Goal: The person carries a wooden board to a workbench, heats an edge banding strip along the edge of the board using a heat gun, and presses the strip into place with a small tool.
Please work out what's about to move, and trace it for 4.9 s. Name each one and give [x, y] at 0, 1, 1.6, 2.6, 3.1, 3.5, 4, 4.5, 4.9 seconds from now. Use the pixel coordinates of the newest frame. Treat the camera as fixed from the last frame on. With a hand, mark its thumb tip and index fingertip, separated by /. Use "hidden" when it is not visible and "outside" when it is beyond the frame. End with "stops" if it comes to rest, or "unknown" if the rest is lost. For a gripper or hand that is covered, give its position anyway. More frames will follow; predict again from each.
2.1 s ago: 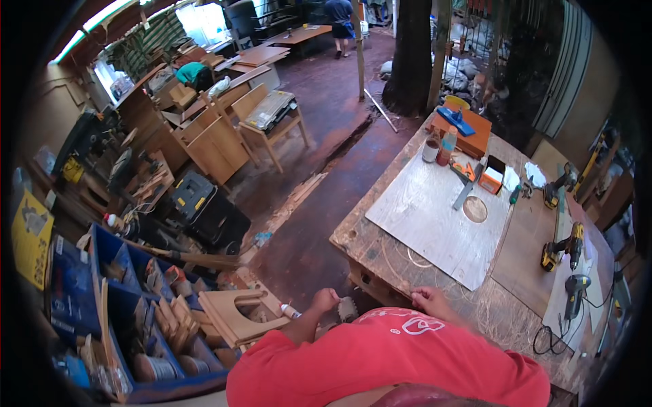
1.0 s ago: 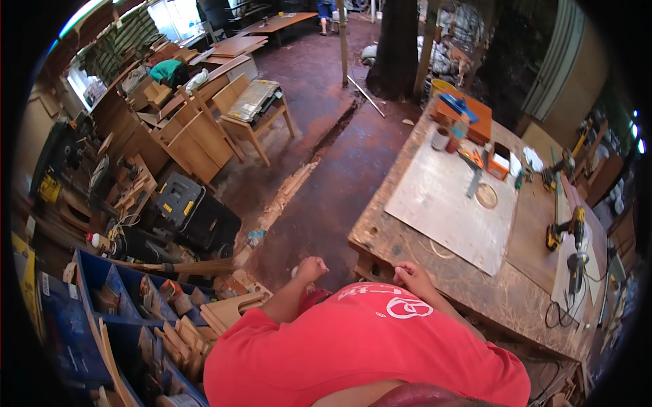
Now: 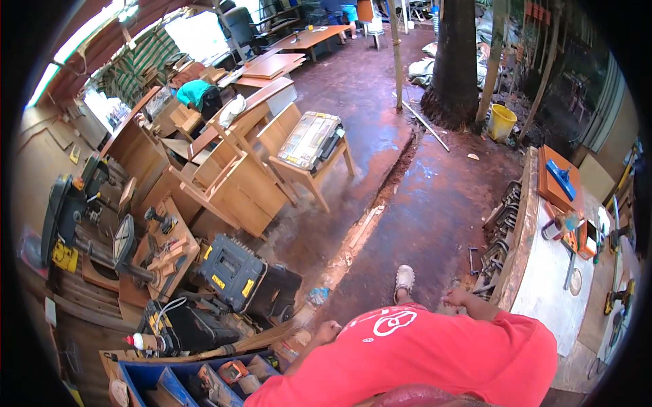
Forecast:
left hand: [338, 325]/[338, 328] [357, 183]/[355, 187] [360, 138]/[359, 142] [344, 93]/[343, 96] [331, 82]/[331, 85] [327, 74]/[326, 77] [321, 66]/[320, 69] [317, 64]/[316, 67] [320, 54]/[320, 57]
right hand: [441, 298]/[445, 300] [280, 110]/[257, 122] [346, 42]/[329, 46] [318, 26]/[309, 29] [323, 17]/[316, 19] [307, 19]/[301, 21] [304, 19]/[297, 21] [311, 36]/[309, 40] [295, 29]/[292, 34]

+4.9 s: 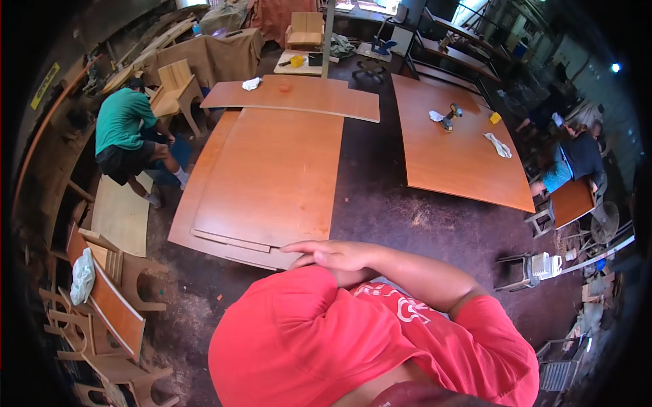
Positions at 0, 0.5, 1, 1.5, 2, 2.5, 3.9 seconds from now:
small orange cup: [284, 88] [284, 88] [284, 88] [284, 88] [284, 88] [282, 93] [269, 125]
left hand: [376, 280]/[371, 279] [329, 268]/[323, 270] [331, 248]/[324, 251] [313, 176]/[312, 181] [284, 163]/[270, 162] [297, 154]/[267, 162] [299, 166]/[266, 169]
right hand: [314, 252]/[286, 250] [356, 237]/[357, 236] [392, 198]/[393, 195] [390, 153]/[391, 155] [311, 96]/[311, 100] [283, 93]/[283, 91] [276, 113]/[271, 109]

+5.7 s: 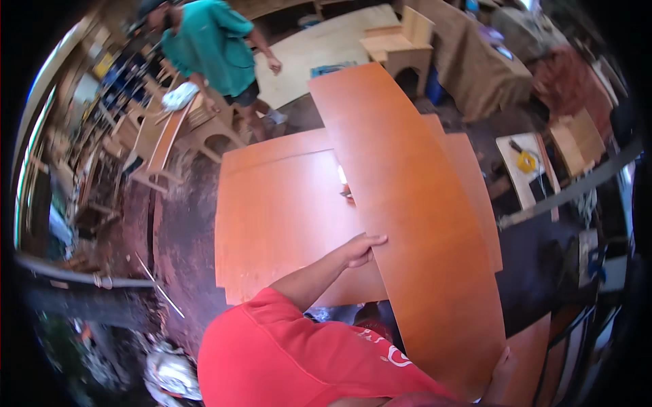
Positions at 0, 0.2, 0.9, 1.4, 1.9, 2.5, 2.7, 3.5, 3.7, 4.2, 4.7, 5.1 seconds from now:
long orange-brown wooden board: [418, 219] [376, 225] [207, 261] [164, 301] [154, 311] [158, 313] [150, 315] [107, 309] [104, 300] [91, 253] [87, 210] [81, 195]
left hand: [387, 232]/[396, 230] [345, 273]/[359, 265] [191, 321]/[197, 306] [144, 323]/[155, 303] [125, 303]/[133, 283] [99, 306]/[98, 291] [94, 304]/[91, 296] [88, 291]/[88, 292] [84, 289]/[85, 289] [72, 277]/[73, 277] [72, 268]/[72, 267] [68, 249]/[67, 248]
right hand: [508, 347]/[503, 354] [510, 354]/[505, 361] [404, 279]/[420, 278] [243, 316]/[257, 318] [185, 354]/[195, 355] [191, 347]/[197, 336] [195, 336]/[204, 322] [148, 272]/[148, 262] [140, 249]/[136, 240] [119, 194]/[120, 181] [104, 177]/[102, 168] [98, 172]/[95, 165]

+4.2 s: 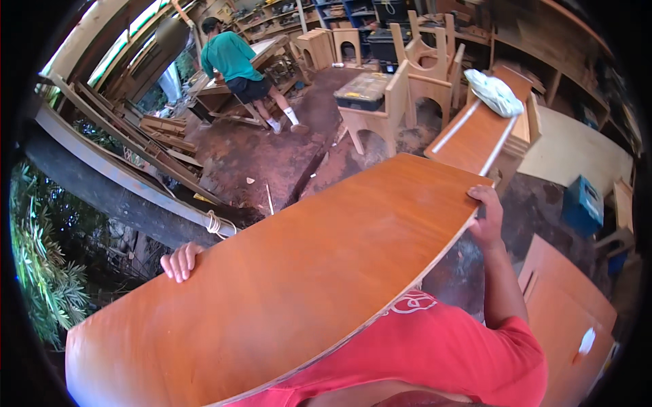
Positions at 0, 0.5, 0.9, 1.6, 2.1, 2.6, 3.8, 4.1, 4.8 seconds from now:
long orange-brown wooden board: [285, 285] [288, 162] [266, 116] [251, 90] [257, 76] [266, 56] [262, 23] [275, 39] [273, 52]
left hand: [167, 271]/[171, 274] [168, 227]/[169, 224] [173, 165]/[172, 162] [192, 110]/[193, 107] [210, 77]/[211, 75] [231, 53]/[233, 50] [248, 17]/[249, 21] [261, 30]/[259, 36] [259, 47]/[258, 54]
right hand: [459, 216]/[472, 191] [355, 100]/[356, 81] [312, 72]/[312, 59] [276, 60]/[275, 53] [287, 55]/[286, 50] [296, 37]/[295, 36] [273, 20]/[269, 22] [283, 26]/[280, 29] [277, 38]/[276, 41]

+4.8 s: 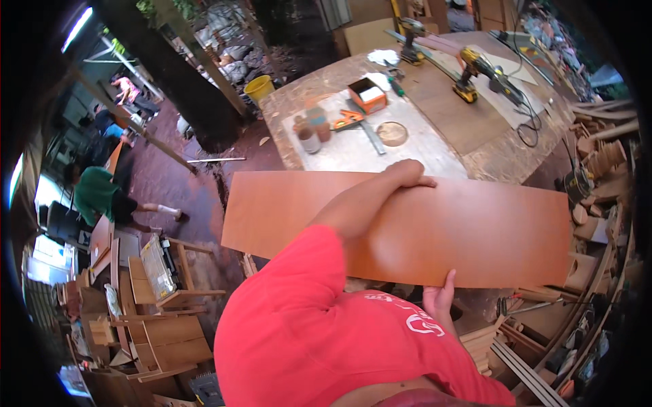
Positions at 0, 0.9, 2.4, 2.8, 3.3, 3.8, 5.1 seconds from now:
long orange-brown wooden board: [410, 229] [403, 215] [438, 211] [454, 208] [458, 208] [464, 209] [464, 209]
grey heat gun with yellow label: [506, 89] [506, 89] [506, 89] [506, 89] [506, 89] [497, 79] [562, 149]
left hand: [435, 184]/[417, 177] [436, 171]/[424, 167] [424, 164]/[413, 155] [468, 176]/[456, 165] [470, 175]/[456, 165] [486, 293]/[479, 300] [554, 183]/[549, 180]
right hand: [456, 269]/[446, 257] [463, 242]/[447, 242] [539, 241]/[537, 243] [542, 192]/[539, 193] [547, 165]/[545, 168] [501, 92]/[500, 76] [576, 153]/[567, 145]

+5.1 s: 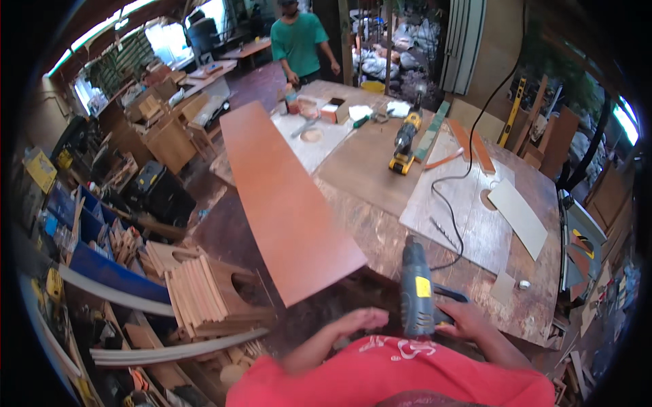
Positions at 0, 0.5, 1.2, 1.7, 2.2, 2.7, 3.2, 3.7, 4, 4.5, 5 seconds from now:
grey heat gun with yellow label: [417, 290] [382, 326] [323, 344] [348, 334] [383, 309] [375, 317] [337, 337] [323, 343] [349, 329] [390, 309] [369, 329]
left hand: [371, 306]/[384, 311] [360, 310]/[370, 305] [299, 331]/[312, 326] [327, 319]/[340, 314] [366, 292]/[375, 290] [356, 299]/[366, 297] [315, 324]/[326, 317] [300, 331]/[313, 324] [330, 314]/[341, 309] [374, 289]/[382, 288] [347, 311]/[359, 309]
right hand: [438, 327]/[435, 302] [421, 332]/[403, 316] [363, 350]/[346, 338] [388, 343]/[373, 329] [415, 328]/[405, 311] [409, 332]/[397, 316] [379, 342]/[361, 330] [364, 346]/[347, 336] [389, 337]/[374, 324] [422, 327]/[412, 310] [407, 342]/[391, 327]

